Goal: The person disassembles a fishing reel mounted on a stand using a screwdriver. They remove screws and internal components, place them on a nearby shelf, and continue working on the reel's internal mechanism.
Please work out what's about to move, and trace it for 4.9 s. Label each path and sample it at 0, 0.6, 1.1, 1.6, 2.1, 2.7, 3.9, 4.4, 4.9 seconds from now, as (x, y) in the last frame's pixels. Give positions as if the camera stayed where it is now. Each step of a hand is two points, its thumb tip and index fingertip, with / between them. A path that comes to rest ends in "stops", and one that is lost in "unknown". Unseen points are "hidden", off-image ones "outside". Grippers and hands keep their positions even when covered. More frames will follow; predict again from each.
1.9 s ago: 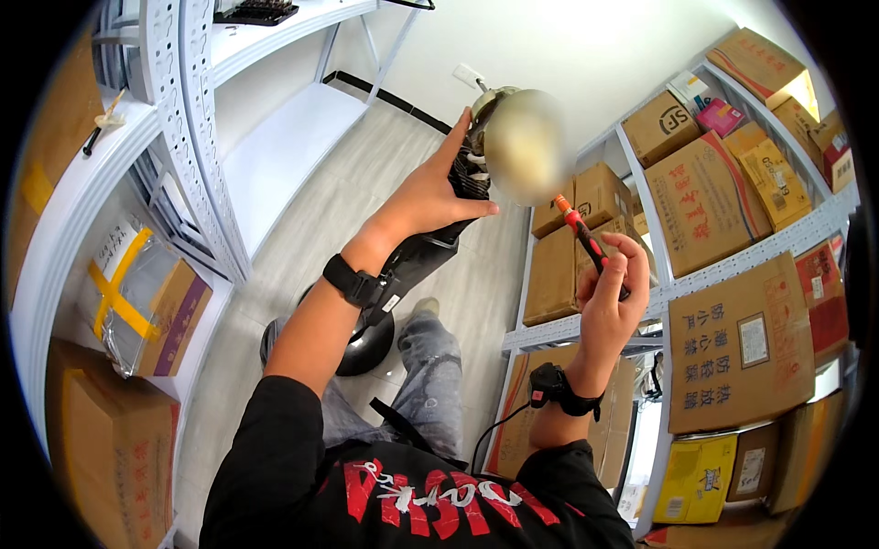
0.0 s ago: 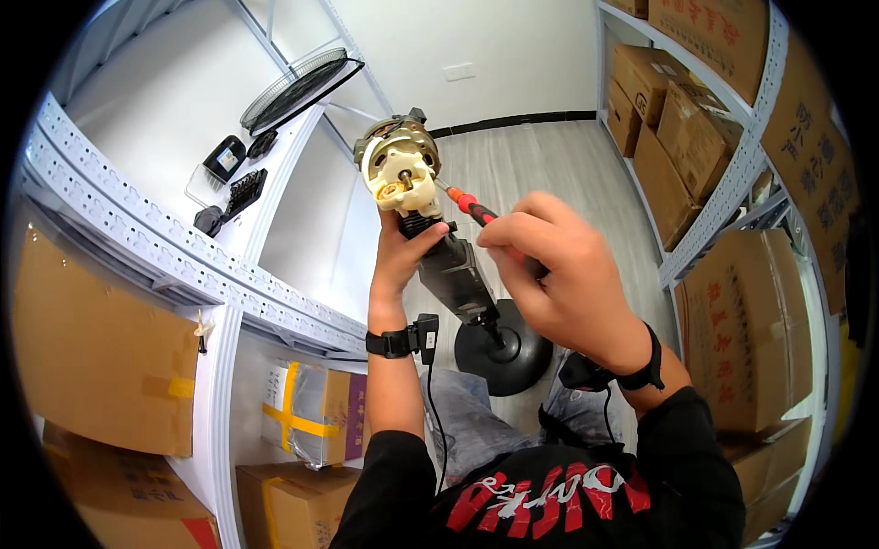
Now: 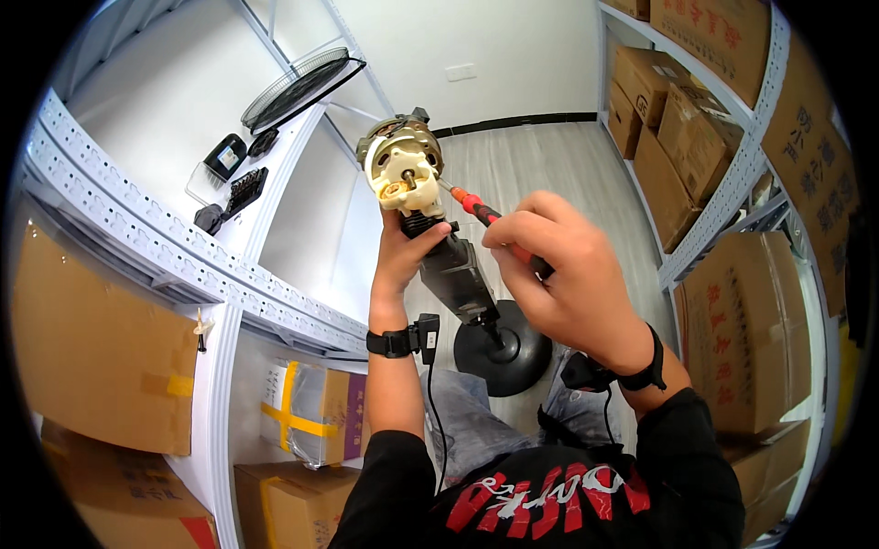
red and black screwdriver: (494, 221) (497, 224) (500, 218) (498, 216) (501, 225) (506, 222) (506, 230) (510, 225) (514, 226)
right hand: (495, 252)/(499, 240) (503, 248)/(505, 225) (508, 250)/(510, 224) (507, 245)/(514, 217) (510, 249)/(511, 220) (513, 248)/(516, 221) (519, 255)/(515, 225) (532, 254)/(519, 227) (533, 258)/(522, 231)

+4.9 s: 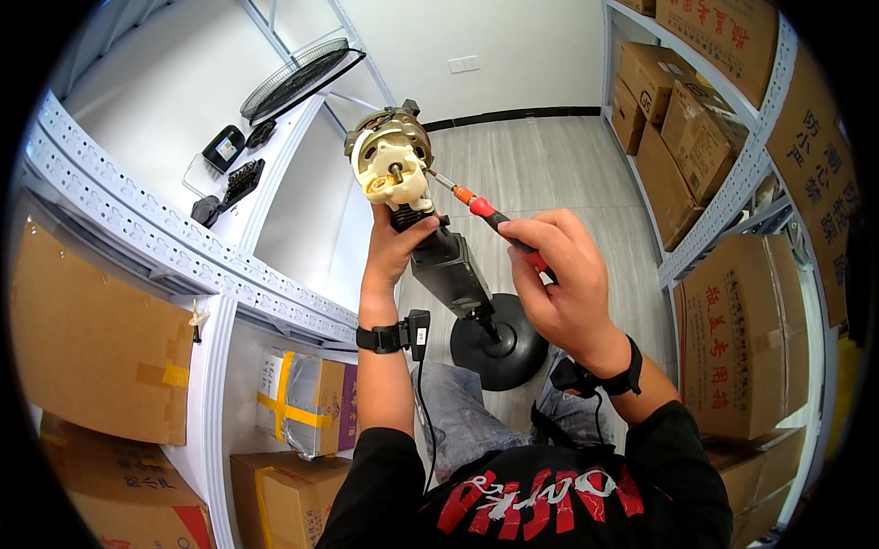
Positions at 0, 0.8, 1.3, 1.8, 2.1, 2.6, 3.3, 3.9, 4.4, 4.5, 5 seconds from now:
red and black screwdriver: (501, 222) (497, 224) (495, 223) (489, 216) (483, 222) (488, 220) (487, 220) (488, 221) (485, 221) stops
right hand: (521, 256)/(509, 228) (519, 260)/(504, 234) (520, 253)/(502, 232) (505, 247)/(502, 223) (501, 241)/(490, 216) (498, 251)/(500, 230) (498, 252)/(498, 231) (505, 259)/(501, 233) (499, 258)/(496, 235) (494, 254)/(492, 228) (497, 249)/(493, 222)

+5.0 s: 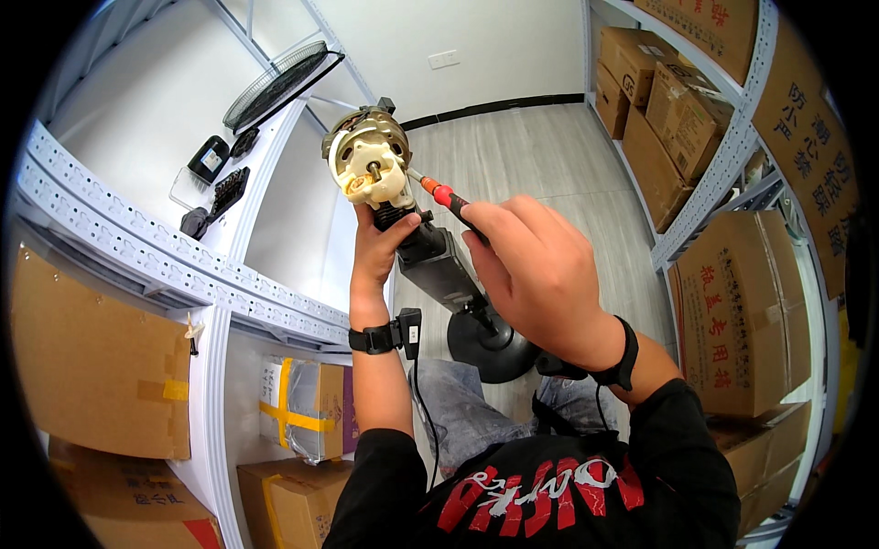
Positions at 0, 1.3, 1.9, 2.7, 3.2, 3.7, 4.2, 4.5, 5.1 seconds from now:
red and black screwdriver: (461, 209) (468, 209) (462, 213) (458, 203) (465, 207) (465, 206) (469, 211) (466, 214) (447, 182)
motor assembly on black stand: (368, 158) (369, 158) (367, 158) (370, 154) (366, 156) (367, 156) (369, 156) (368, 158) (347, 158)
left hand: (416, 215)/(378, 175) (415, 215)/(376, 177) (413, 214)/(381, 174) (417, 212)/(380, 174) (413, 215)/(375, 173) (414, 214)/(377, 175) (414, 217)/(378, 174) (414, 218)/(377, 176) (385, 212)/(358, 175)
right hand: (479, 240)/(472, 213) (494, 238)/(483, 217) (475, 244)/(474, 216) (460, 234)/(459, 210) (481, 228)/(475, 200) (476, 236)/(473, 207) (475, 232)/(472, 200) (471, 238)/(475, 202) (457, 237)/(471, 211)

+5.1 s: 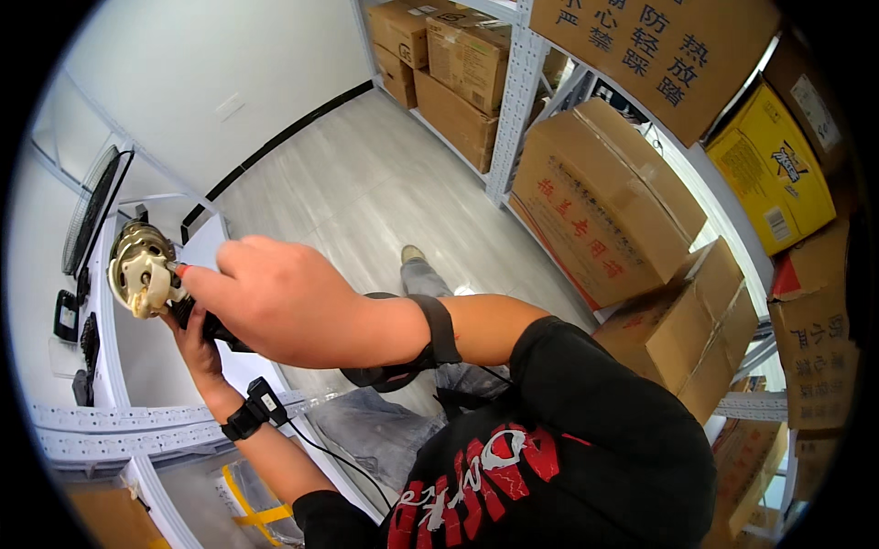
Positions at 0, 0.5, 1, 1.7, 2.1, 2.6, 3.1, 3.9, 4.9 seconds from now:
red and black screwdriver: (183, 272) (183, 273) (184, 275) (216, 278) (214, 279) (214, 276) (211, 277) (190, 262) (207, 237)
left hand: (194, 302)/(162, 279) (191, 305)/(157, 281) (197, 303)/(161, 280) (214, 294)/(173, 271) (214, 294)/(171, 272) (211, 295)/(171, 271) (210, 295)/(170, 273) (221, 293)/(179, 267) (226, 285)/(158, 259)
right hand: (218, 313)/(212, 286) (218, 313)/(207, 284) (226, 307)/(223, 287) (246, 286)/(222, 278) (243, 287)/(219, 280) (235, 294)/(220, 271) (241, 291)/(223, 274) (195, 264)/(177, 254) (199, 247)/(183, 240)

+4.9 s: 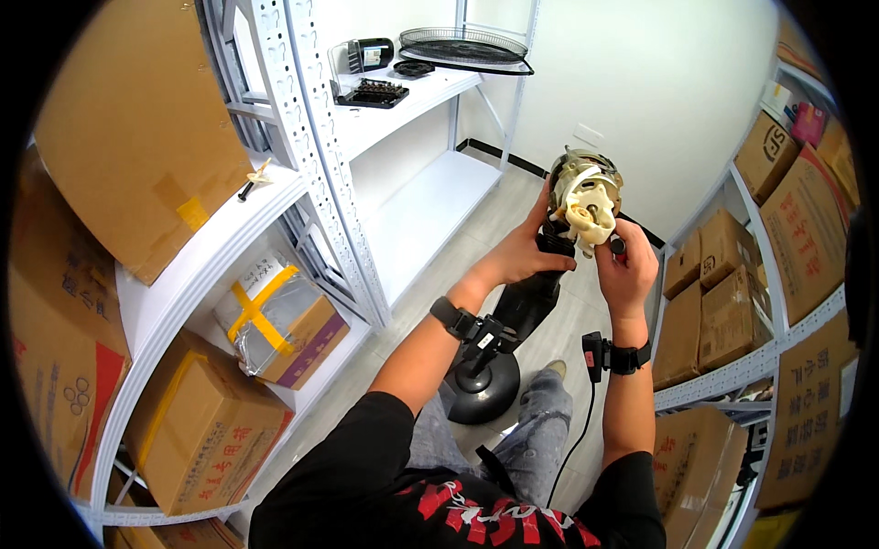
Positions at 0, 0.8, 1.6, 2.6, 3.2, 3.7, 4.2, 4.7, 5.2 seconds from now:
red and black screwdriver: (617, 246) (614, 238) (615, 259) (515, 360) (692, 301) (740, 261) (743, 237) (742, 262) (745, 267)
small metal screw: hidden hidden (609, 232) (499, 331) (388, 118) hidden hidden hidden hidden
left hand: (572, 268)/(545, 180) (566, 265)/(539, 189) (564, 264)/(543, 189) (489, 339)/(492, 335) (386, 119)/(389, 123) (373, 120)/(370, 125) (374, 120)/(372, 123) stops
right hand: (600, 236)/(610, 224) (595, 233)/(606, 218) (610, 247)/(618, 238) (519, 359)/(500, 328) (682, 300)/(681, 300) (745, 261)/(742, 258) (753, 234)/(749, 233) (754, 258)/(752, 259) (753, 262)/(751, 261)

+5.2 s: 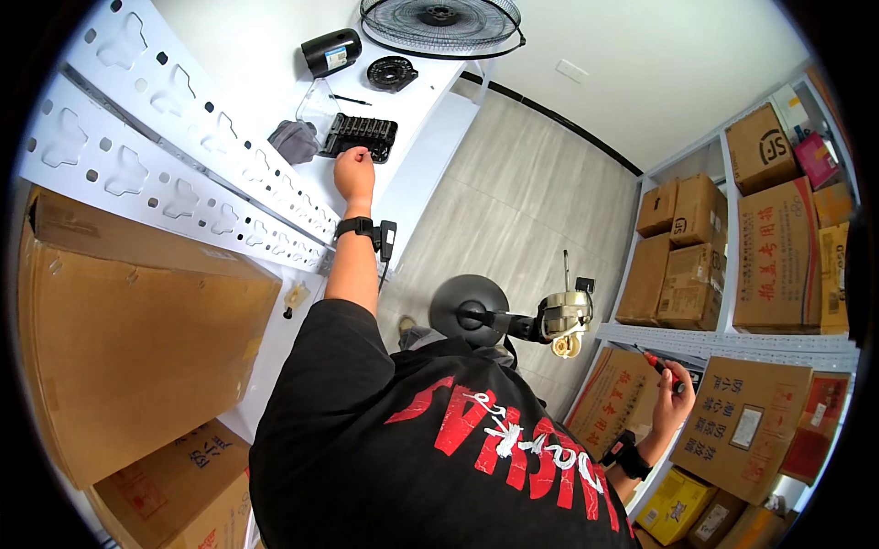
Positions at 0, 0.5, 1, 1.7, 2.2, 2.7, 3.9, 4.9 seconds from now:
red and black screwdriver: (662, 368) (659, 375) (655, 374) (650, 377) (630, 395) (609, 411) (595, 385) (571, 407)
motor assembly on black stand: (566, 321) (566, 321) (566, 321) (566, 321) (566, 321) (564, 315) (562, 310) (573, 288)
left hand: (365, 154)/(364, 152) (367, 154)/(368, 153) (377, 146)/(376, 141) (501, 260)/(507, 250) (530, 329)/(548, 296) (565, 289)/(575, 274) (549, 291)/(564, 250) (559, 326)/(548, 274)
right hand: (667, 370)/(669, 364) (663, 378)/(665, 373) (659, 379)/(661, 372) (648, 389)/(654, 382) (628, 406)/(632, 393) (606, 421)/(613, 408) (586, 394)/(598, 387) (568, 416)/(576, 413)

